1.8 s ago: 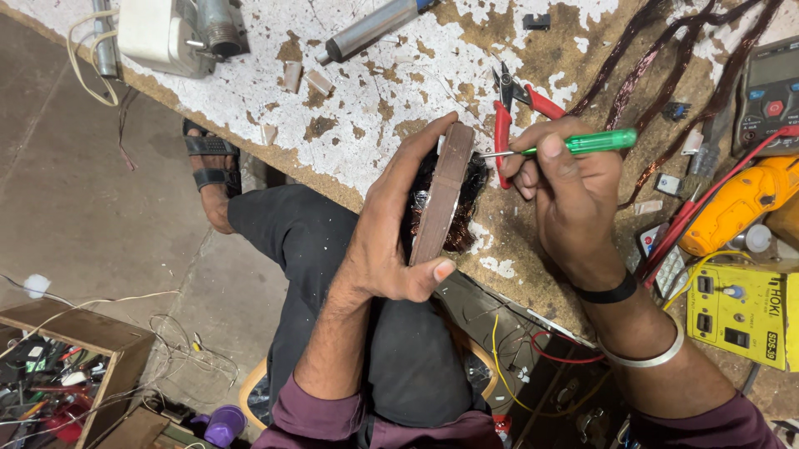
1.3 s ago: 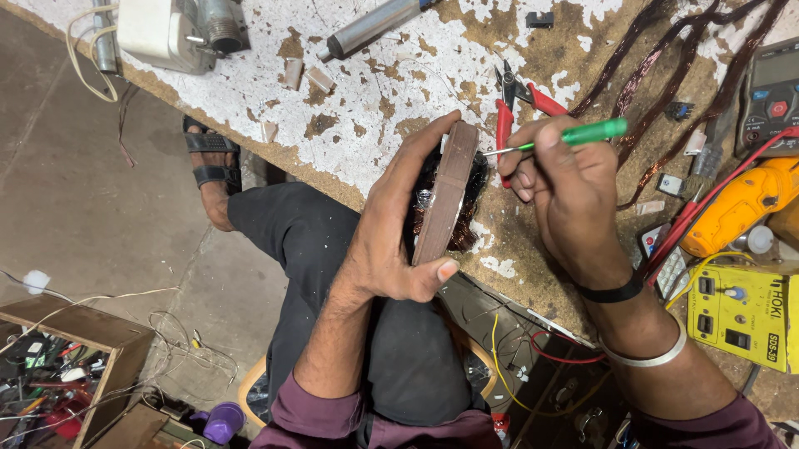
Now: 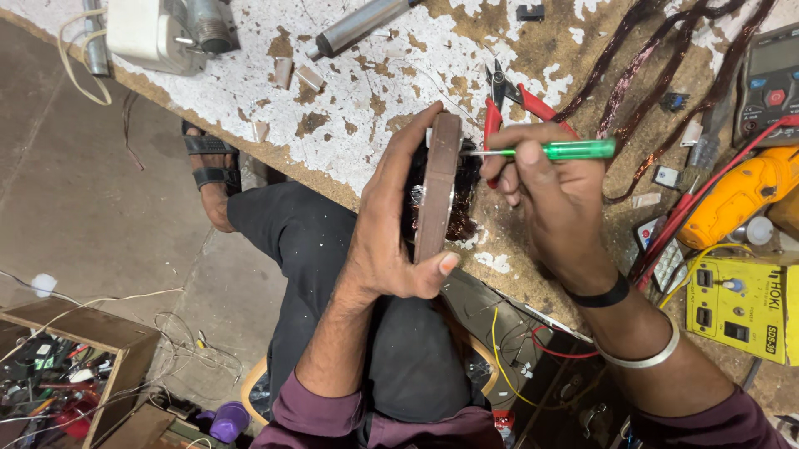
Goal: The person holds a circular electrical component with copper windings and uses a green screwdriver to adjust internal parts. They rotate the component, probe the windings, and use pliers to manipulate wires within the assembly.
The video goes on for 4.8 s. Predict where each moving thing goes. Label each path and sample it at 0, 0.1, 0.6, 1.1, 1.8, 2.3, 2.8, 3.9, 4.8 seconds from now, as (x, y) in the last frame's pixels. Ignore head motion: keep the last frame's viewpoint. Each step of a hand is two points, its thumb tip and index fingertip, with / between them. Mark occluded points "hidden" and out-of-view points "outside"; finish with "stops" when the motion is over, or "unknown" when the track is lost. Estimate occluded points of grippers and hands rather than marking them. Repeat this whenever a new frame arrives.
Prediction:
round brown motor stator with copper windings: (439, 187) (440, 187) (443, 188) (445, 191) (462, 191) (506, 195) (491, 186) (497, 183) (503, 184)
green-handled screwdriver: (552, 151) (547, 145) (506, 152) (503, 165) (539, 161) hidden hidden hidden hidden
left hand: (460, 253)/(421, 122) (460, 253)/(420, 123) (464, 256)/(424, 126) (467, 256)/(427, 124) (505, 262)/(404, 113) (557, 281)/(418, 149) (539, 259)/(405, 123) (540, 256)/(446, 157) (537, 259)/(452, 150)
right hand: (532, 148)/(501, 150) (529, 143)/(506, 141) (540, 143)/(509, 112) (509, 162)/(511, 145) (510, 148)/(500, 147) (478, 175)/(472, 149) (487, 188)/(484, 156) (489, 196)/(478, 132) (483, 195)/(489, 157)

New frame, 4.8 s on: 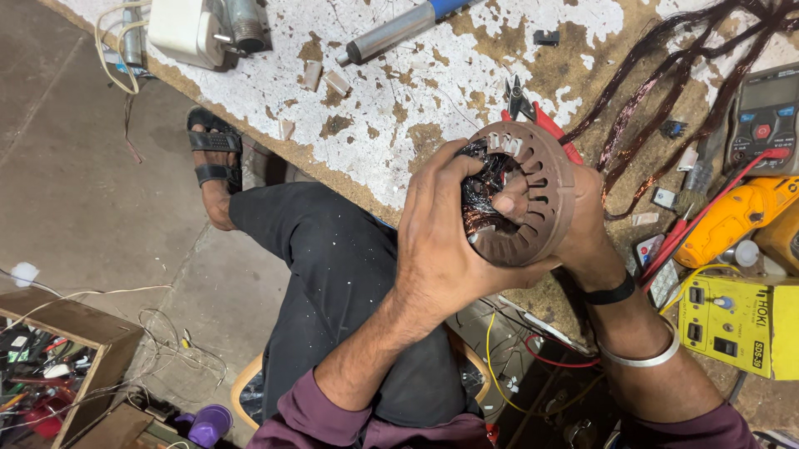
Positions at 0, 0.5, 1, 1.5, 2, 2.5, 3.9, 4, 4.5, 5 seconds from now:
round brown motor stator with copper windings: (517, 193) (507, 207) (508, 194) (507, 190) (502, 189) (477, 182) (465, 175) (465, 174) (469, 181) (471, 183)
green-handled screwdriver: hidden hidden hidden hidden hidden (556, 190) (563, 185) (560, 184) (561, 164) (557, 167)
left hand: (547, 265)/(475, 157) (530, 286)/(470, 173) (538, 273)/(484, 168) (525, 263)/(486, 175) (520, 268)/(477, 170) (516, 243)/(459, 187) (480, 218)/(445, 165) (480, 218)/(445, 165) (479, 223)/(446, 171) (480, 226)/(446, 175)
right hand: (495, 203)/(501, 169) (485, 231)/(488, 196) (485, 206)/(495, 162) (490, 204)/(495, 150) (488, 206)/(489, 177) (514, 171)/(514, 156) (545, 160)/(540, 166) (545, 159)/(544, 166) (554, 142)/(541, 157) (556, 144)/(539, 163)

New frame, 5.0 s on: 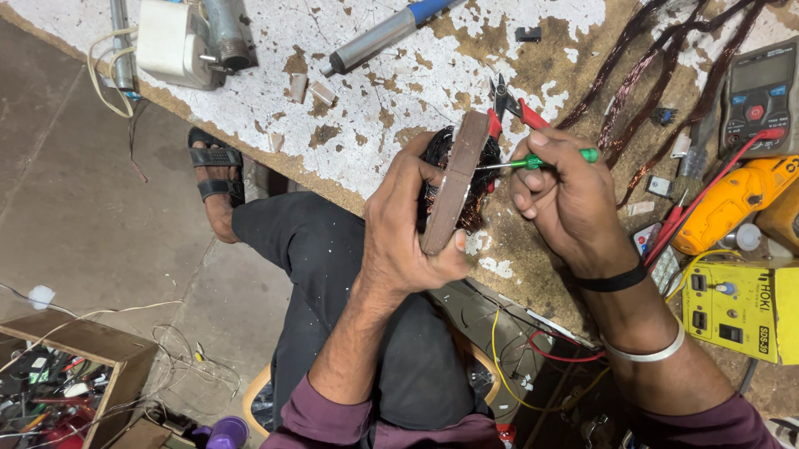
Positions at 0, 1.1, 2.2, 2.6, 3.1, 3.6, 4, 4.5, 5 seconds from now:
round brown motor stator with copper windings: (456, 182) (475, 202) (495, 189) (492, 185) (490, 188) (489, 186) (483, 190) (450, 183) (452, 184)
green-handled screwdriver: (544, 161) (547, 182) hidden hidden hidden hidden hidden (578, 203) (578, 156)
left hand: (466, 224)/(432, 175) (501, 292)/(434, 124) (526, 262)/(443, 125) (523, 259)/(444, 150) (507, 267)/(476, 164) (493, 264)/(469, 177) (490, 261)/(459, 206) (467, 237)/(427, 127) (480, 229)/(435, 136)
right hand: (541, 138)/(526, 158) (500, 175)/(505, 176) (516, 228)/(484, 133) (511, 224)/(485, 155) (501, 248)/(501, 133) (494, 243)/(489, 179) (488, 265)/(476, 191) (563, 166)/(528, 184) (557, 144)/(538, 145)

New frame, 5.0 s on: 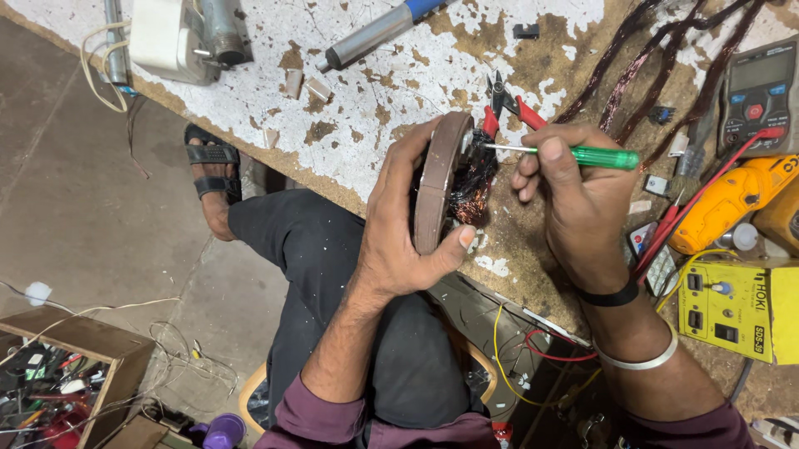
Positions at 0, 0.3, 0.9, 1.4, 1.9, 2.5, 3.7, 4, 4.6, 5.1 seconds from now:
round brown motor stator with copper windings: (447, 182) (450, 185) (455, 190) (458, 191) (465, 191) (469, 202) (492, 189) (495, 190) (488, 192) (478, 186)
green-handled screwdriver: (574, 155) (565, 167) (560, 144) (553, 157) (622, 140) (506, 178) (543, 176) (553, 176) (543, 183) (537, 201)
left hand: (475, 228)/(430, 133) (475, 233)/(435, 136) (465, 240)/(444, 140) (463, 237)/(447, 133) (515, 270)/(435, 134) (519, 274)/(424, 141) (520, 256)/(433, 122) (518, 264)/(438, 123) (511, 255)/(451, 163) (501, 253)/(460, 196)
right hand: (553, 142)/(534, 143) (532, 156)/(529, 154) (542, 131)/(519, 146) (528, 144)/(506, 160) (596, 118)/(572, 149) (489, 253)/(473, 159) (515, 221)/(480, 153) (520, 226)/(494, 127) (509, 232)/(484, 148) (492, 232)/(478, 185)

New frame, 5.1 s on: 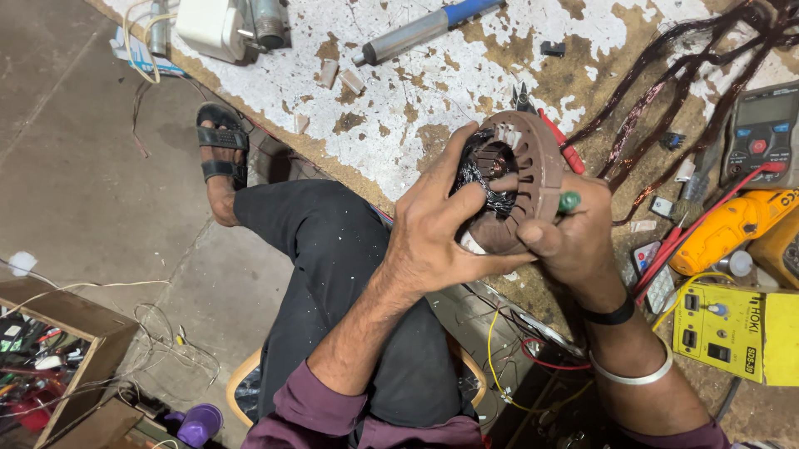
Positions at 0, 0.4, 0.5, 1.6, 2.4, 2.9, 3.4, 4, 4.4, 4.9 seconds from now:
round brown motor stator with copper windings: (508, 185) (495, 202) (477, 196) (471, 193) (475, 195) (474, 195) (472, 194) (472, 194) (475, 199) (488, 204)
green-handled screwdriver: (566, 203) (539, 237) (522, 242) (584, 177) (605, 163) (597, 156) (596, 159) (592, 160) (585, 149) (577, 167)
left hand: (523, 252)/(490, 193) (514, 280)/(461, 122) (498, 277)/(462, 117) (480, 269)/(464, 124) (477, 269)/(475, 125) (474, 272)/(471, 130) (472, 273)/(470, 127) (472, 272)/(470, 128) (476, 275)/(472, 130) (493, 278)/(484, 126)
right hand: (524, 228)/(504, 185) (515, 254)/(487, 203) (505, 278)/(486, 210) (564, 164)/(557, 160) (597, 149)/(573, 154) (595, 145)/(569, 159) (585, 149)/(559, 158) (584, 152)/(563, 155) (582, 139)/(555, 153) (560, 160)/(538, 167)

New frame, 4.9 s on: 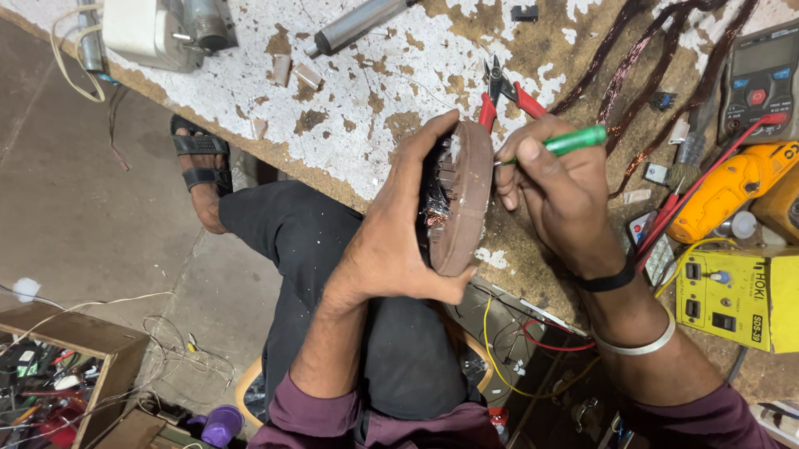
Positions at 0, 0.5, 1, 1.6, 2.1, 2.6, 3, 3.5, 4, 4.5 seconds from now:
round brown motor stator with copper windings: (458, 198) (475, 203) (443, 184) (452, 174) (446, 171) (446, 178) (439, 179) (434, 162) (430, 145) (434, 148)
green-handled screwdriver: (553, 147) (544, 172) (538, 161) (530, 155) (563, 150) (559, 125) (552, 156) (524, 151) (526, 165) (525, 164)
left hand: (473, 275)/(443, 115) (497, 272)/(441, 125) (458, 261)/(426, 121) (476, 251)/(429, 123) (463, 242)/(426, 122) (455, 251)/(427, 124) (450, 249)/(419, 121) (392, 198)/(396, 136) (373, 157)/(399, 104) (383, 166)/(402, 105)
right hand: (533, 142)/(512, 150) (515, 171)/(505, 176) (516, 154)/(496, 157) (508, 146)/(494, 142) (535, 139)/(525, 119) (549, 116)/(520, 115) (532, 152)/(514, 141) (493, 167)/(506, 166) (480, 177)/(494, 172) (481, 168)/(486, 169)

